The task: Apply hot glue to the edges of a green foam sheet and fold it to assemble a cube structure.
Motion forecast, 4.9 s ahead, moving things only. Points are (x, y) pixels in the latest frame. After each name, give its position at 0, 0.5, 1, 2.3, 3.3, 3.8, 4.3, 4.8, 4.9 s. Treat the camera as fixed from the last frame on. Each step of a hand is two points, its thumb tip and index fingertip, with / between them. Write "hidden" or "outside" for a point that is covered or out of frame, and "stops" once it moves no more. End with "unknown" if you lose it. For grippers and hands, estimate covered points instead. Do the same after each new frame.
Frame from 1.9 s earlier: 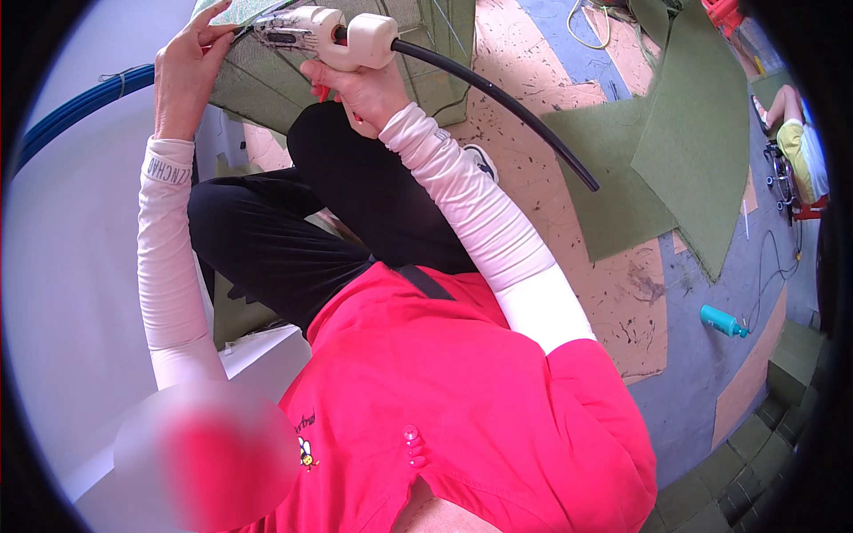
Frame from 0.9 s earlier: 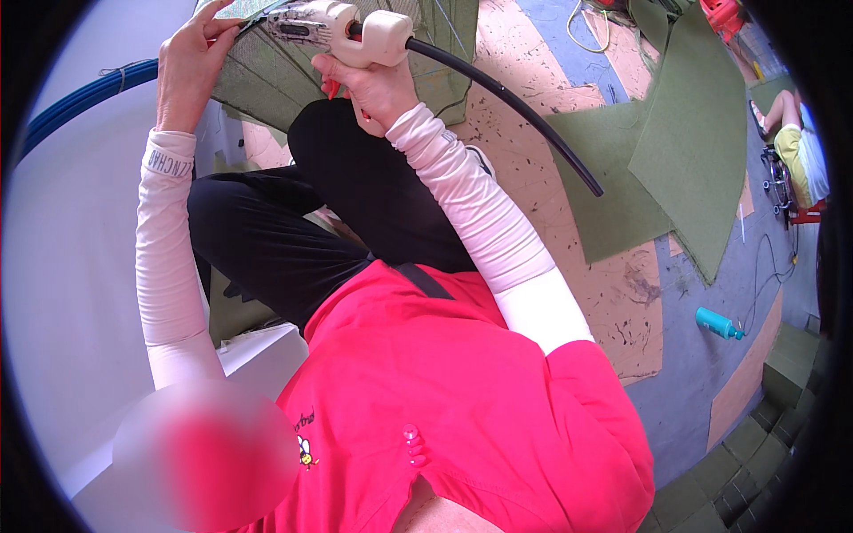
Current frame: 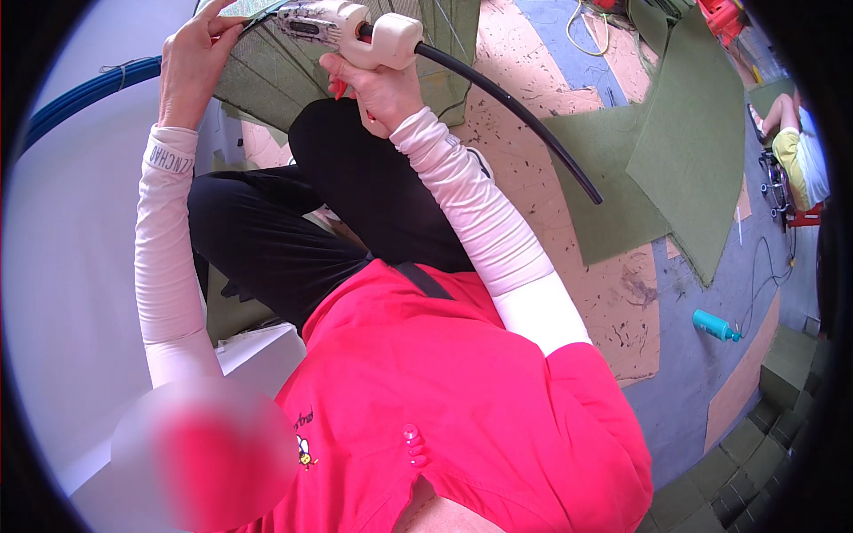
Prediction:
white hot glue gun with black glue stick: (350, 31) (355, 30) (345, 31) (339, 32) (355, 30) (367, 25) (384, 21) (372, 26) (371, 26)
right hand: (323, 64)/(334, 54) (325, 61)/(336, 54) (320, 65)/(331, 60) (312, 70)/(324, 63) (330, 62)/(340, 58) (335, 61)/(345, 50) (349, 54)/(361, 45) (340, 60)/(351, 53) (339, 62)/(348, 54)

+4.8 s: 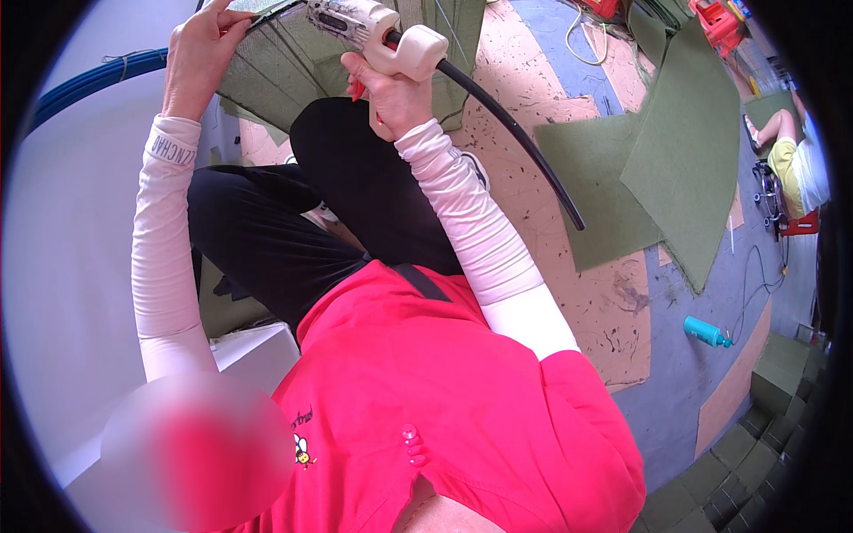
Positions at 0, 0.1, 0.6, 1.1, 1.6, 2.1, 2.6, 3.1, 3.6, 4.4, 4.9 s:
white hot glue gun with black glue stick: (377, 29) (376, 30) (376, 30) (362, 32) (353, 34) (367, 33) (392, 28) (387, 30) (398, 29) (391, 33) (414, 32)
right hand: (344, 62)/(354, 55) (343, 64)/(352, 56) (343, 62)/(354, 54) (334, 66)/(344, 59) (324, 68)/(335, 61) (335, 66)/(344, 63) (360, 56)/(372, 52) (352, 61)/(363, 55) (364, 54)/(375, 54) (356, 73)/(358, 65) (385, 49)/(373, 63)

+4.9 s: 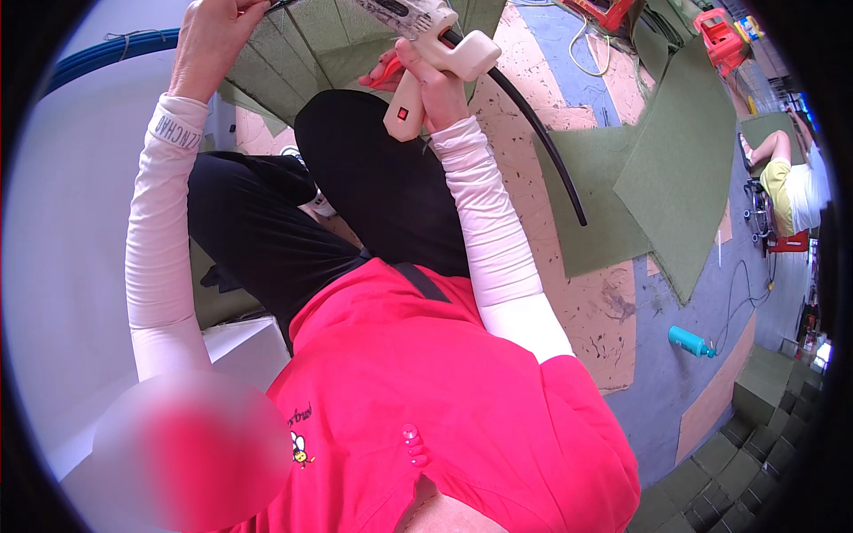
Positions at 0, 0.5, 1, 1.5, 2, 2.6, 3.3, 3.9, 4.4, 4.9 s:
white hot glue gun with black glue stick: (432, 31) (432, 29) (430, 28) (439, 28) (412, 28) (440, 34) (448, 30) (452, 35) (458, 32) (450, 31)
right hand: (402, 45)/(387, 58) (402, 42)/(391, 59) (396, 42)/(391, 60) (401, 42)/(402, 55) (376, 49)/(376, 63) (405, 48)/(401, 63) (409, 41)/(407, 55) (417, 44)/(414, 57) (419, 39)/(415, 53) (413, 38)/(409, 53)

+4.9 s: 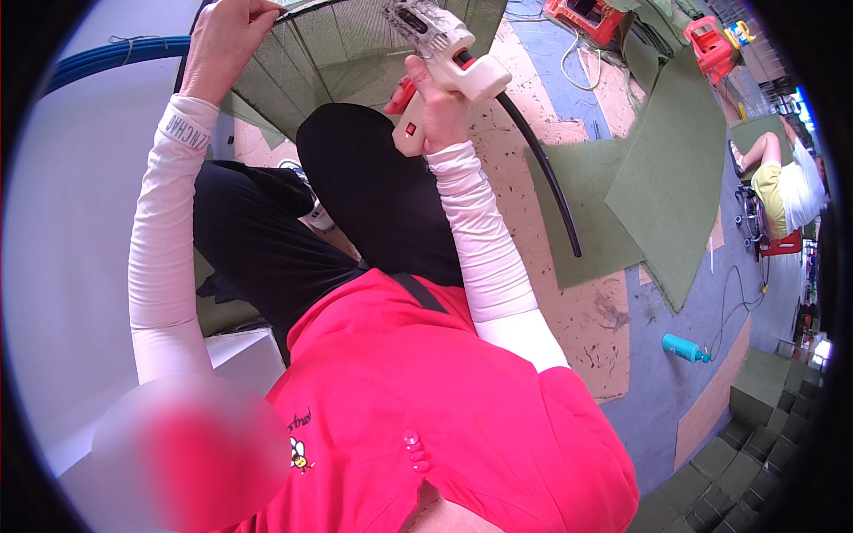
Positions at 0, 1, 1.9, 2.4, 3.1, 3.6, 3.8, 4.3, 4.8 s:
white hot glue gun with black glue stick: (449, 52) (470, 55) (535, 31) (539, 48) (544, 48) (538, 45) stops
left hand: (269, 15)/outside (271, 11)/outside (307, 68)/(309, 49) (313, 69)/(314, 55) (317, 72)/(322, 49) (318, 59)/(315, 36) (341, 26)/outside (354, 27)/outside (388, 18)/outside
right hand: (413, 59)/(409, 73) (436, 59)/(430, 73) (518, 40)/(493, 24) (498, 52)/(496, 40) (504, 51)/(503, 44) (498, 48)/(505, 39) (497, 47)/(504, 38) (493, 47)/(501, 37) (491, 43)/(498, 34)

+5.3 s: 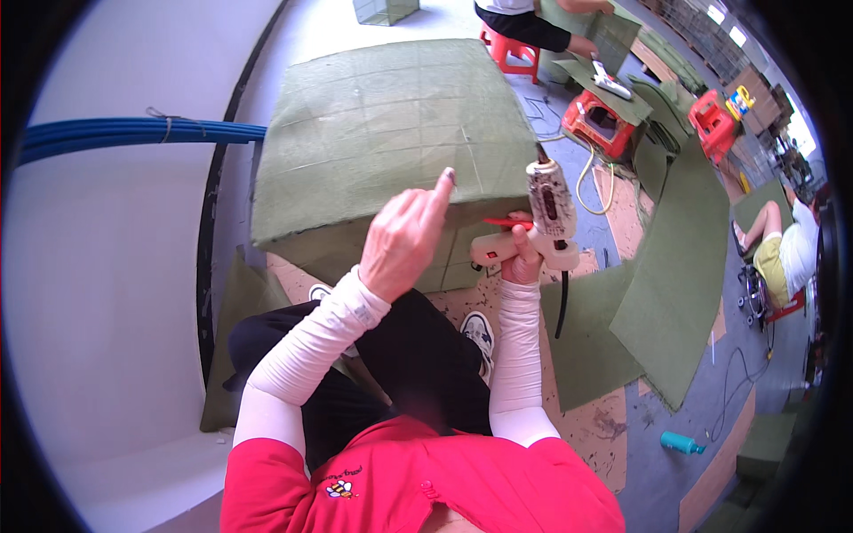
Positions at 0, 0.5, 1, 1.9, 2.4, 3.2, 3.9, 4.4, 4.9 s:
white hot glue gun with black glue stick: (552, 221) (557, 219) (558, 220) (561, 218) (566, 217) (556, 219) (550, 216) (537, 213) (522, 219)
left hand: (433, 226)/(444, 181) (368, 220)/(376, 170) (342, 229)/(326, 175) (314, 260)/(279, 212) (230, 269)/(204, 254) (273, 257)/(251, 220) (385, 217)/(397, 168) (441, 215)/(456, 156) (448, 225)/(470, 186)
right hand: (516, 229)/(524, 212) (520, 228)/(530, 211) (521, 226)/(530, 212) (524, 226)/(532, 212) (532, 226)/(533, 213) (530, 229)/(533, 216) (512, 225)/(523, 210) (503, 221)/(506, 212) (491, 223)/(490, 209)

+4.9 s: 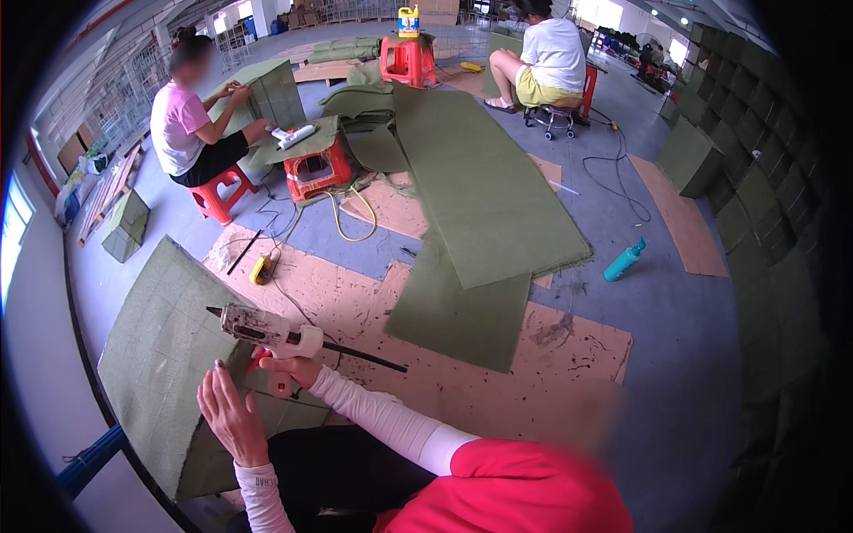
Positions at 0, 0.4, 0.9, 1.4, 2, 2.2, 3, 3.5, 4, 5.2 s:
white hot glue gun with black glue stick: (277, 336) (335, 323) (344, 360) (329, 376) (286, 378) (276, 381) (265, 390) (266, 389) stops
green sheet covering wire cube: (167, 353) (164, 362) (164, 362) (161, 357) (159, 335) (162, 322) (148, 324) (140, 325) (132, 343) (131, 364)
left hand: (241, 393)/(217, 365) (242, 385)/(234, 362) (226, 382)/(217, 355) (216, 378)/(210, 352) (204, 368)/(199, 344) (201, 365)/(198, 339) unknown
right hand: (262, 363)/(255, 353) (318, 351)/(304, 343) (338, 387)/(325, 379) (327, 405)/(312, 395) (293, 407)/(283, 399) (280, 410)/(275, 406) (273, 420)/(273, 417) (270, 416)/(275, 413) (270, 424)/(268, 409) (272, 423)/(271, 409)

